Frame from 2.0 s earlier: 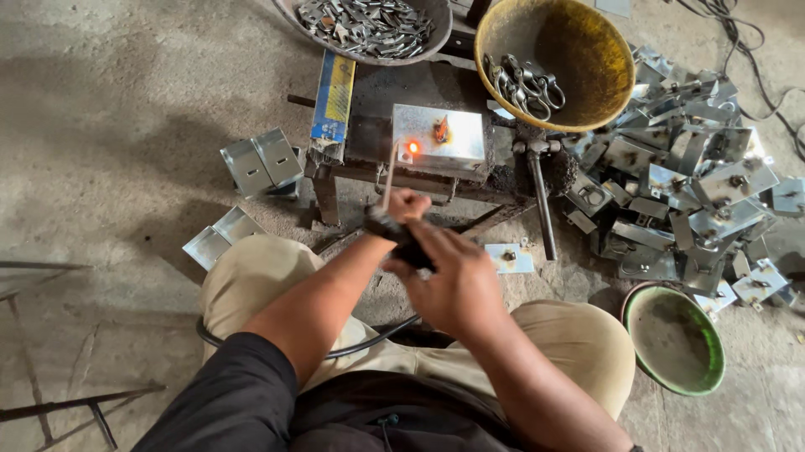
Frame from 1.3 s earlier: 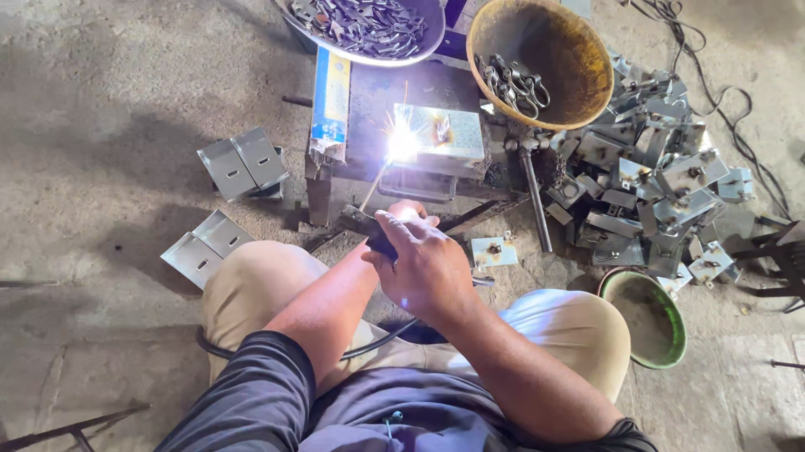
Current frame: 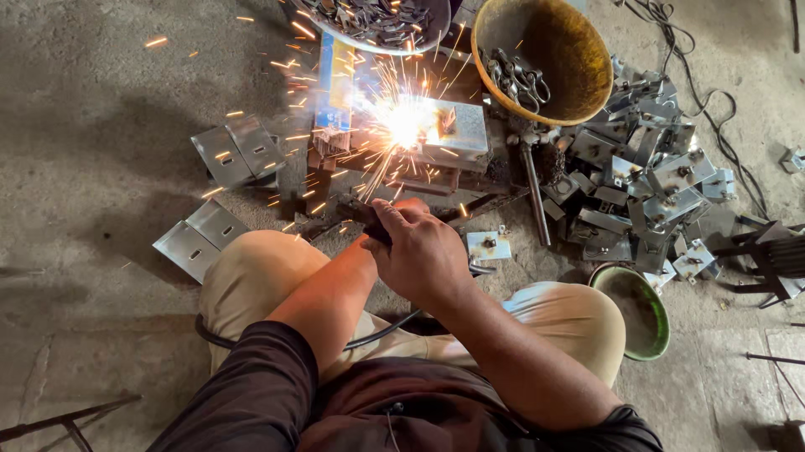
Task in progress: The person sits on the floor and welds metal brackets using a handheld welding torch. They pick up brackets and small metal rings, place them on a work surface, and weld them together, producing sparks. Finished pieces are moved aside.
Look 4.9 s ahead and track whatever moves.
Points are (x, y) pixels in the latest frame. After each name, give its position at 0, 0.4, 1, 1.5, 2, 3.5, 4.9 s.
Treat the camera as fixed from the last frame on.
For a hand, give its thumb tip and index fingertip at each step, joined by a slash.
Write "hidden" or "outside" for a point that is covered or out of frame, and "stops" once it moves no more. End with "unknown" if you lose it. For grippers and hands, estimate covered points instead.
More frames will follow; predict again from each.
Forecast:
black welding electrode holder: (371, 222) (368, 223) (476, 184) (562, 200) (577, 202) (519, 169) (524, 187)
steel box bracket with tabs: (444, 132) (444, 132) (444, 132) (444, 132) (396, 119) (413, 128) (413, 128)
left hand: (438, 220)/(428, 222) (438, 221)/(428, 223) (434, 235)/(422, 232) (452, 205)/(455, 175) (414, 145)/(427, 137) (356, 186)/(355, 174) (359, 152)/(360, 153)
right hand: (362, 244)/(376, 200) (359, 244)/(375, 200) (468, 193)/(470, 163) (608, 174)/(580, 172) (616, 179)/(595, 174) (499, 172)/(526, 154) (502, 189)/(528, 158)

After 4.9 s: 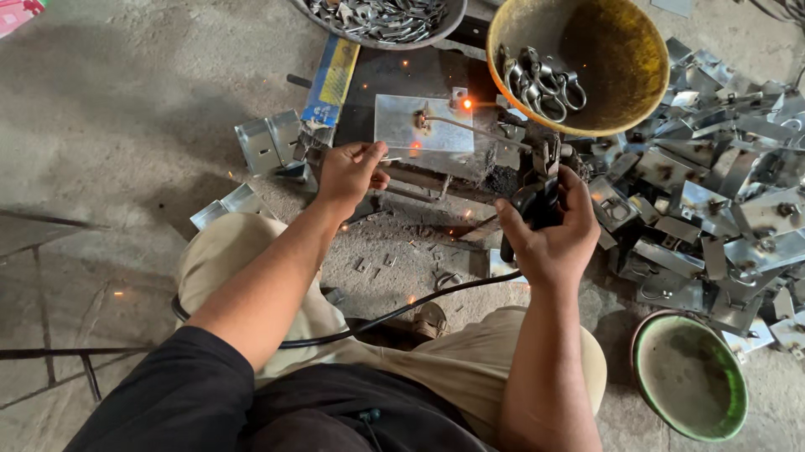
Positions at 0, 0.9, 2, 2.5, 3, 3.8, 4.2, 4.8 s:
black welding electrode holder: (535, 201) (480, 203) (482, 203) (480, 200) (481, 200) (447, 219) (340, 225) (334, 215)
left hand: (382, 148)/(386, 149) (386, 153)/(382, 166) (384, 157)/(385, 164) (385, 153)/(384, 164) (383, 160)/(386, 162) (394, 155)/(395, 168) (442, 216)/(437, 219) (447, 215)/(444, 216)
right hand: (503, 200)/(547, 167) (448, 218)/(487, 179) (449, 216)/(491, 178) (448, 216)/(486, 178) (449, 215)/(487, 177) (420, 222)/(451, 186) (344, 250)/(350, 215) (338, 239)/(344, 205)

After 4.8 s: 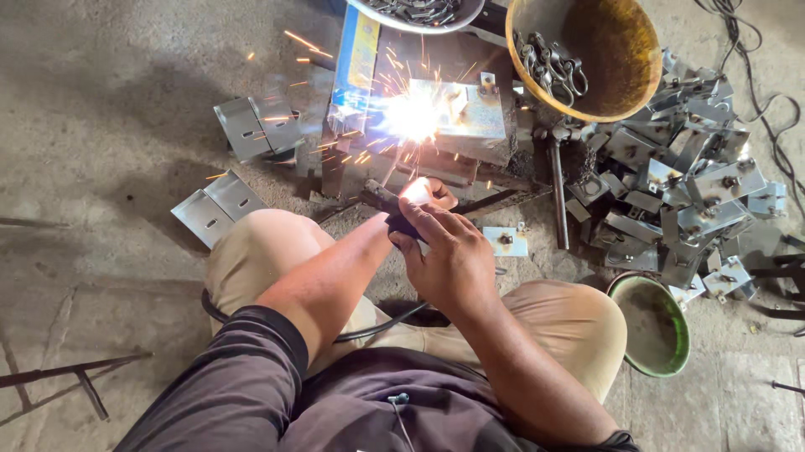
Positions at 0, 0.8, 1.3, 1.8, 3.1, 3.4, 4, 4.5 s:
black welding electrode holder: (392, 211) (398, 213) (400, 212) (614, 182) (614, 329) (601, 353) (563, 352) (606, 343)
steel box bracket with tabs: (457, 113) (457, 113) (457, 113) (457, 113) (472, 91) (534, 148) hidden hidden
left hand: (453, 202)/(448, 204) (456, 199)/(452, 200) (455, 201)/(450, 202) (403, 172)/(391, 132) (454, 122)/(467, 15) (500, 172)/(586, 99) (605, 201)/(637, 143) (328, 148)/(314, 117)
right hand: (396, 236)/(405, 201) (401, 234)/(408, 200) (401, 234)/(408, 197) (648, 169)/(647, 148) (652, 324)/(607, 308) (635, 350)/(594, 331) (571, 349)/(559, 358) (618, 315)/(629, 322)

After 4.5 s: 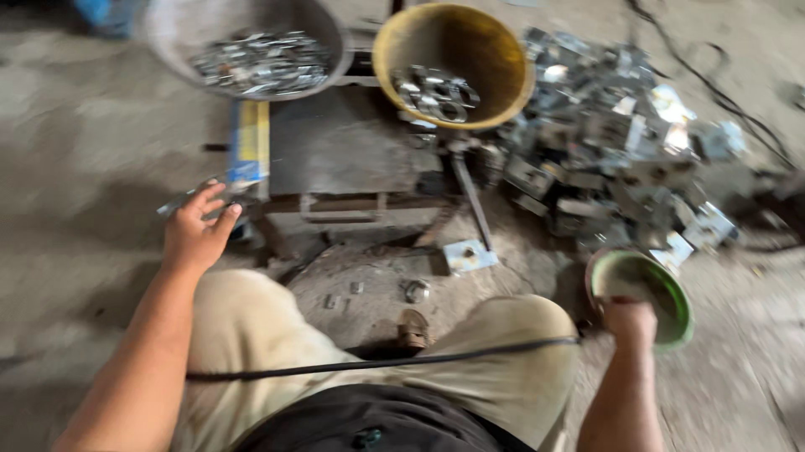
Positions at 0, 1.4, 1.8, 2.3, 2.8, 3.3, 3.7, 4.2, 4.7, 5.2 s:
black welding electrode holder: (591, 326) hidden hidden hidden (532, 308) stops
slotted steel box bracket: hidden (225, 284) (143, 229) (297, 163) (349, 191) (345, 180) stops
metal ring with clip: hidden hidden hidden hidden hidden hidden hidden hidden (424, 100) (358, 166)
left hand: (241, 209)/(225, 185) (261, 316)/(252, 318) (142, 248)/(151, 245) (282, 207)/(293, 205) (322, 238)/(331, 233) (441, 143)/(429, 121) (445, 139)/(424, 115) (447, 133)/(422, 111) (422, 89)/(422, 96) (353, 135)/(356, 150)
right hand: (591, 295)/(606, 299) (212, 237)/(218, 230) (208, 212)/(213, 204) (378, 177)/(378, 170) (400, 199)/(400, 191) (371, 213)/(377, 200) (386, 205)/(390, 195) (385, 205)/(389, 194) (414, 176)/(434, 160) (370, 193)/(370, 189)

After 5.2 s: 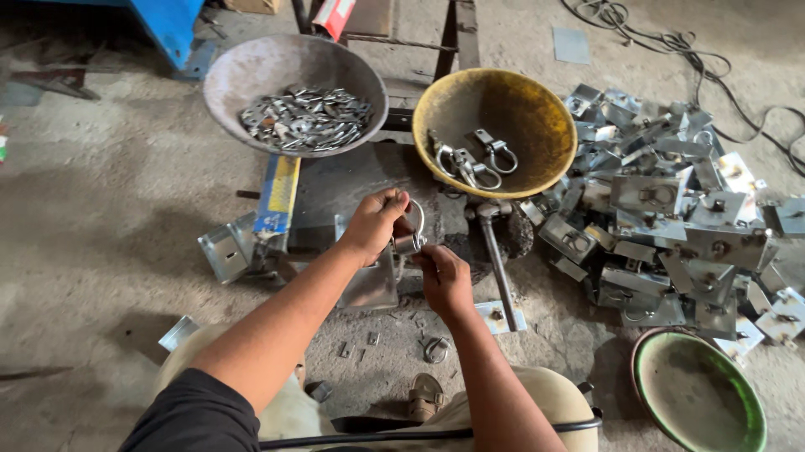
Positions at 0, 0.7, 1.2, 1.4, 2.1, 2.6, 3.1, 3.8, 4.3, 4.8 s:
slotted steel box bracket: (369, 274) (351, 266) (355, 266) (357, 267) (369, 255) (373, 256) (380, 245) (367, 204) (372, 203) (375, 196)
metal ring with clip: (409, 226) (369, 232) (369, 229) (372, 223) (369, 212) (375, 220) (375, 227) hidden hidden hidden
metal ball-peen hammer: (494, 251) (473, 237) (488, 200) (369, 259) (379, 260) (391, 249) (439, 242) (465, 224) (473, 246) (473, 246)
left hand: (406, 194)/(408, 209) (374, 212)/(370, 206) (371, 209)/(374, 203) (370, 208)/(375, 202) (368, 196)/(369, 188) (374, 205)/(374, 194) (369, 209)/(360, 199) (356, 227)/(352, 215) (372, 195)/(372, 187) (373, 188)/(372, 184)
right hand: (420, 257)/(420, 252) (480, 265)/(493, 239) (471, 265)/(494, 245) (409, 290)/(413, 265) (407, 297)/(415, 270) (419, 276)/(421, 273) (437, 278)/(443, 266) (477, 260)/(487, 236) (489, 256)/(507, 240) (571, 369)/(571, 383)

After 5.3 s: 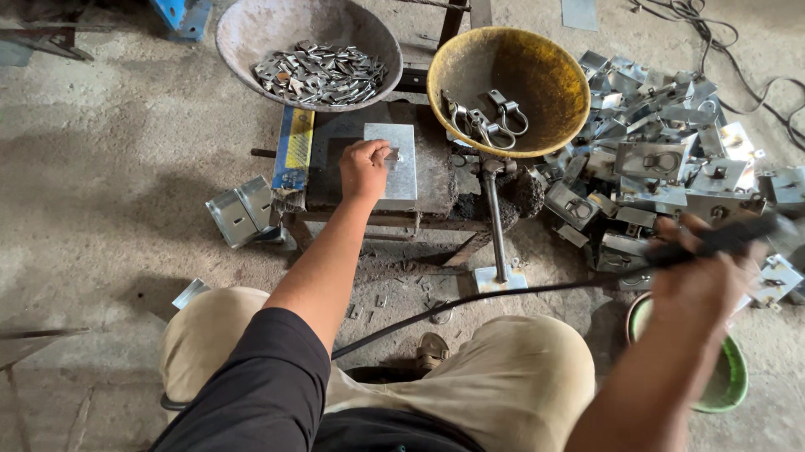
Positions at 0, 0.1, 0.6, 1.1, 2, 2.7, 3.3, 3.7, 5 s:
black welding electrode holder: (711, 242) (629, 222) (481, 234) (467, 243) (458, 243) (457, 245) (457, 241) (482, 229) (526, 233)
left hand: (381, 150)/(385, 144) (381, 151)/(385, 146) (385, 150)/(386, 146) (385, 149)/(385, 146) (387, 151)/(385, 147) (387, 150)/(386, 147) (385, 150)/(384, 146) (387, 148)/(380, 147) (357, 189)/(394, 193)
right hand: (720, 239)/(737, 221) (650, 231)/(656, 210) (450, 233)/(479, 229) (444, 246)/(467, 241) (436, 249)/(459, 242) (435, 248)/(458, 243) (433, 248)/(456, 239) (451, 228)/(476, 215) (511, 218)/(536, 210)

